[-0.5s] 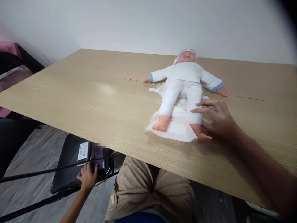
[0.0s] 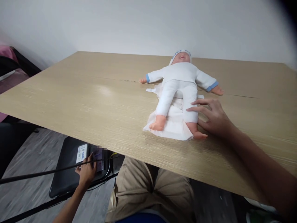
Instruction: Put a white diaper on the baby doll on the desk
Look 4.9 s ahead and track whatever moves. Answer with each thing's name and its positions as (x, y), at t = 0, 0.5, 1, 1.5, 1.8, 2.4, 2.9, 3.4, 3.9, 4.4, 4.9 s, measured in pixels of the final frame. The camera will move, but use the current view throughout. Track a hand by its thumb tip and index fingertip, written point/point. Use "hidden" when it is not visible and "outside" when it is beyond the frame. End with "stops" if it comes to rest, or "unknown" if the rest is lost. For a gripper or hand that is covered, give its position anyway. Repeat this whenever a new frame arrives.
left hand: (94, 159)/(92, 154) (95, 156)/(92, 151) (98, 167)/(91, 162) (100, 167)/(92, 161) (97, 167)/(92, 162) (98, 168)/(93, 163) (99, 174)/(95, 166) (100, 177)/(95, 170) (143, 216)/(144, 219) (221, 100)/(214, 96) (168, 100)/(171, 103)

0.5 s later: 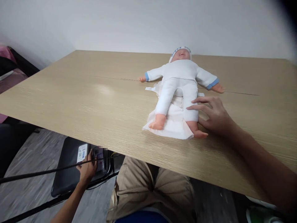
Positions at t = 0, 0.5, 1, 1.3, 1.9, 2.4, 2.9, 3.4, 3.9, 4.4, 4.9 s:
left hand: (95, 156)/(92, 150) (99, 167)/(91, 161) (100, 166)/(93, 161) (98, 167)/(92, 162) (98, 168)/(94, 163) (100, 174)/(96, 166) (101, 177)/(95, 169) (143, 215)/(145, 219) (222, 98)/(215, 94) (168, 99)/(171, 102) (159, 104)/(172, 103)
right hand: (197, 113)/(190, 109) (196, 112)/(190, 110) (195, 113)/(190, 109) (194, 113)/(190, 109) (194, 113)/(190, 110) (195, 113)/(190, 110) (195, 113)/(190, 109) (196, 113)/(190, 110) (195, 114)/(190, 107) (202, 112)/(190, 109) (191, 117)/(186, 115)

